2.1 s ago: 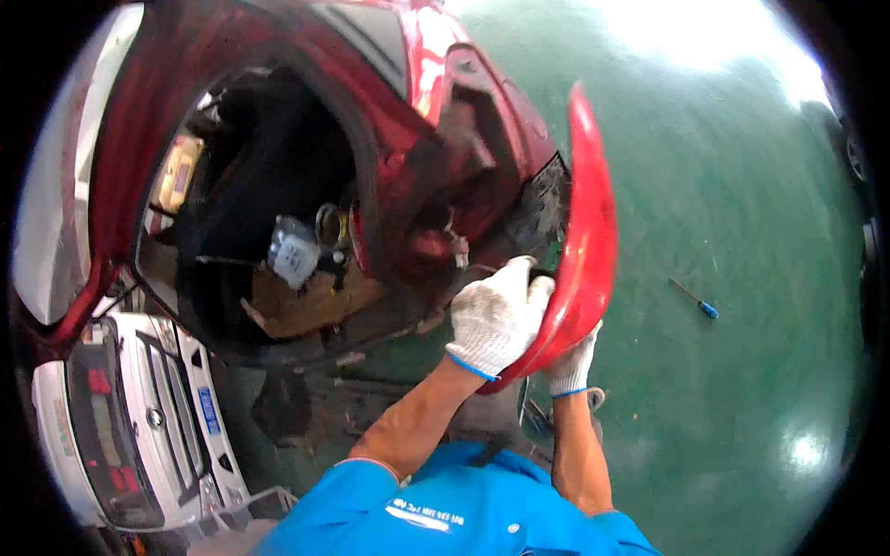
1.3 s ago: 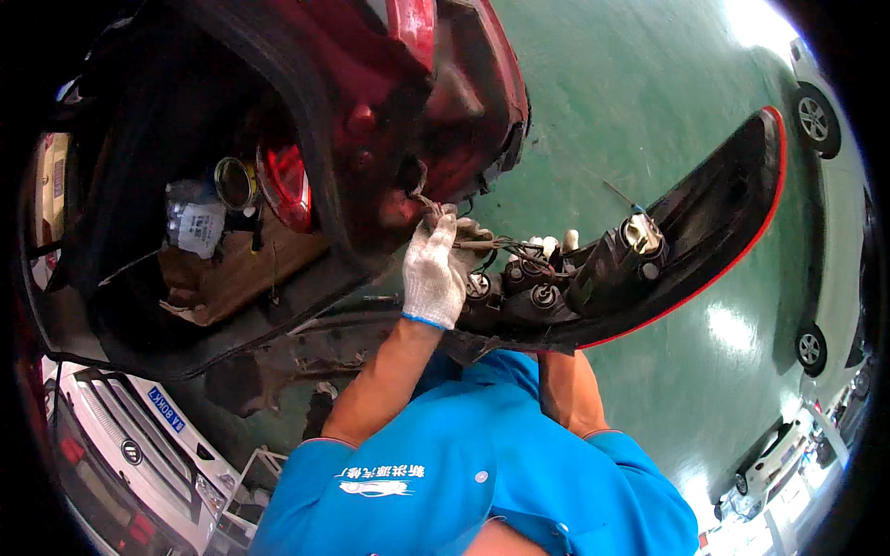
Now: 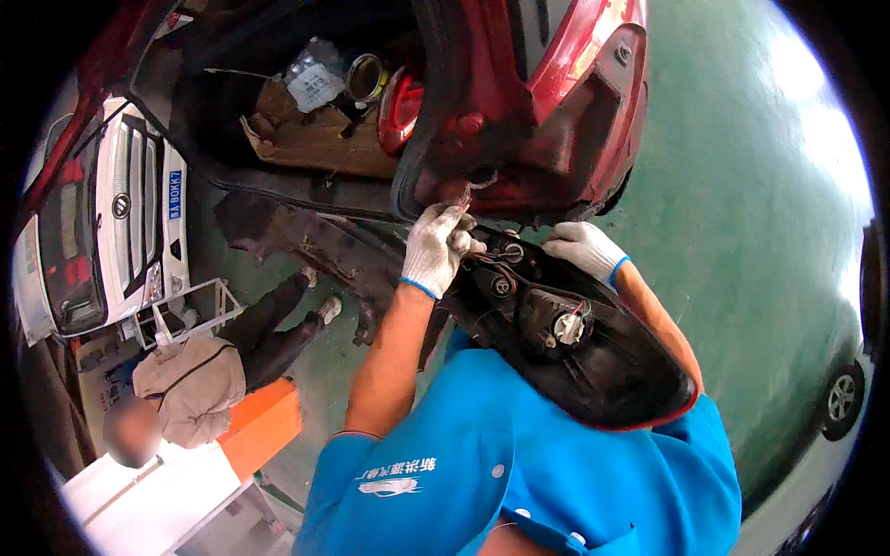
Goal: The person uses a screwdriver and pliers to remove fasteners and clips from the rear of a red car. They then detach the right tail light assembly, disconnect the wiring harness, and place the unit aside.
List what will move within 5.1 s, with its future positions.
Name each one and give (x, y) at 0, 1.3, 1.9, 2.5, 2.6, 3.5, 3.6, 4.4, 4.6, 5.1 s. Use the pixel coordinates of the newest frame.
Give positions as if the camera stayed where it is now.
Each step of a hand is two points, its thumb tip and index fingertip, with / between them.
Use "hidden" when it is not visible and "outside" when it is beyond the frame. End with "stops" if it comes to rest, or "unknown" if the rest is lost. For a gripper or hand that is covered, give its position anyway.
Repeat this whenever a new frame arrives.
red tail light assembly: (573, 334) (583, 310) (588, 305) (585, 308) (578, 308) (431, 326) (390, 299) (350, 184) (369, 157) (418, 71)
white wiring harness connector: (463, 203) (471, 209) (474, 211) (472, 215) (485, 206) hidden hidden hidden hidden hidden
left hand: (454, 208)/(462, 206) (463, 213)/(471, 209) (463, 214)/(466, 208) (456, 214)/(460, 217) (432, 220)/(439, 220) (343, 326)/(354, 320) (309, 322)/(323, 312) (284, 233)/(288, 231) (313, 166)/(325, 174) (391, 82)/(398, 94)
right hand: (550, 248)/(550, 244) (486, 211)/(480, 207) (489, 217)/(484, 206) (489, 216)/(488, 209) (494, 211)/(491, 204) (434, 308)/(418, 278) (347, 223)/(348, 217) (383, 73)/(412, 77) (361, 116)/(383, 94) (457, 138)/(469, 123)

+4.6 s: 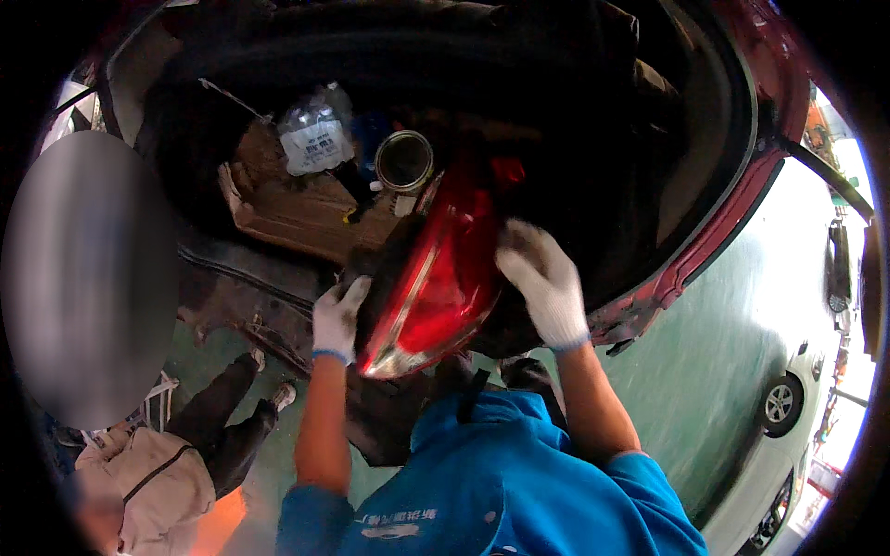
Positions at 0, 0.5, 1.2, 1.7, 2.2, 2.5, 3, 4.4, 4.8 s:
red tail light assembly: (434, 278) (475, 174) (510, 196) hidden hidden hidden hidden hidden hidden
left hand: (363, 278)/(363, 283) (444, 179)/(441, 192) (505, 189)/(505, 177) (368, 313)/(365, 303) (475, 469)/(471, 469) (480, 489)/(480, 490) (493, 483)/(493, 482) (414, 511)/(414, 508) (500, 506)/(501, 502)
right hand: (504, 259)/(512, 227) (636, 328)/(633, 307) (629, 304)/(624, 296) (639, 309)/(626, 291) (612, 414)/(614, 410) (615, 397)/(614, 396) (606, 388)/(606, 387) (597, 436)/(595, 432) (604, 440)/(605, 437)

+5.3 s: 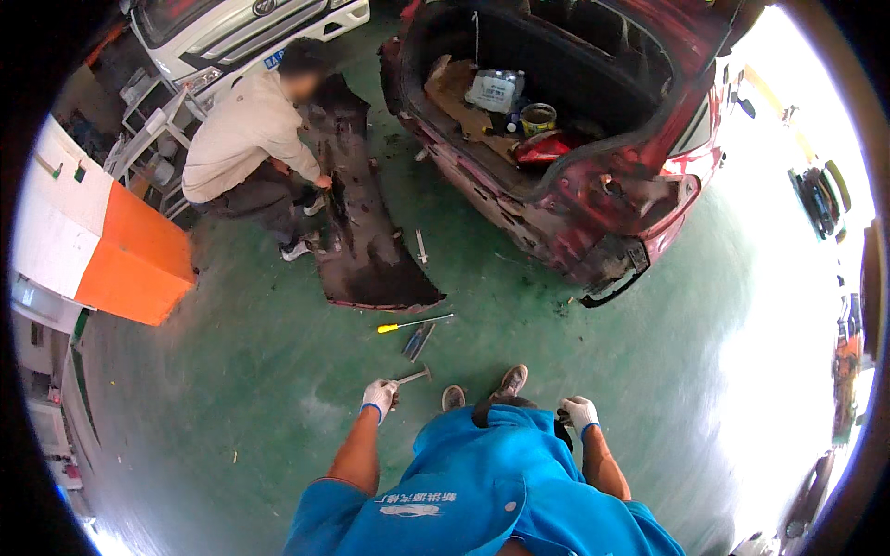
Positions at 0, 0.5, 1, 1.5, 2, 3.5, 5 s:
left hand: (396, 381)/(396, 384) (400, 419)/(400, 427) (397, 413)/(398, 423) (394, 413)/(395, 422) (397, 414)/(397, 424) (400, 413)/(401, 422) (376, 421)/(373, 428)
right hand: (563, 402)/(562, 404) (566, 414)/(565, 419) (560, 403)/(557, 405) (556, 404)/(555, 406) (552, 405)/(552, 408) (553, 402)/(552, 406) (535, 397)/(537, 402)

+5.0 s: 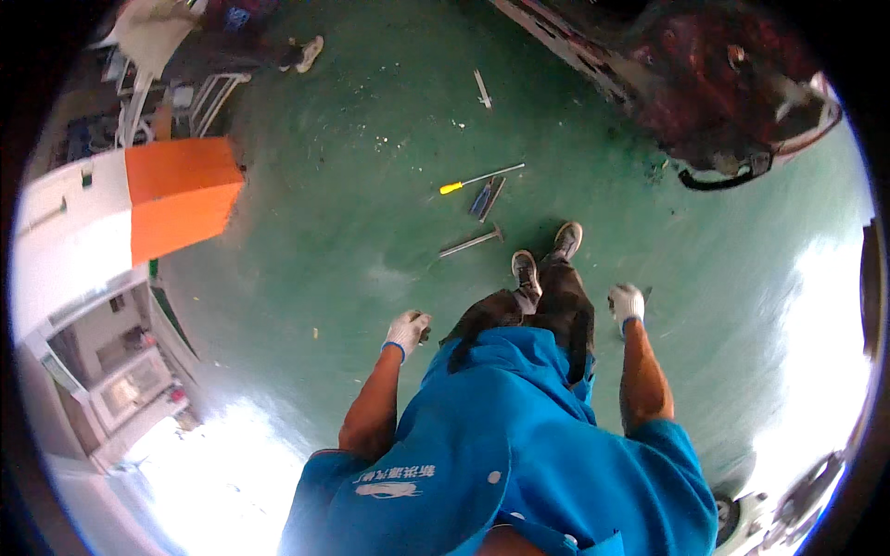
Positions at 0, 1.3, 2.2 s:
long yellow-handled screwdriver: (481, 177) (491, 178) (501, 185)
left hand: (427, 316)/(426, 318) (466, 191)/(465, 186) (481, 203)/(477, 203)
right hand: (610, 292)/(611, 296) (478, 204)/(499, 207) (461, 201)/(467, 205)

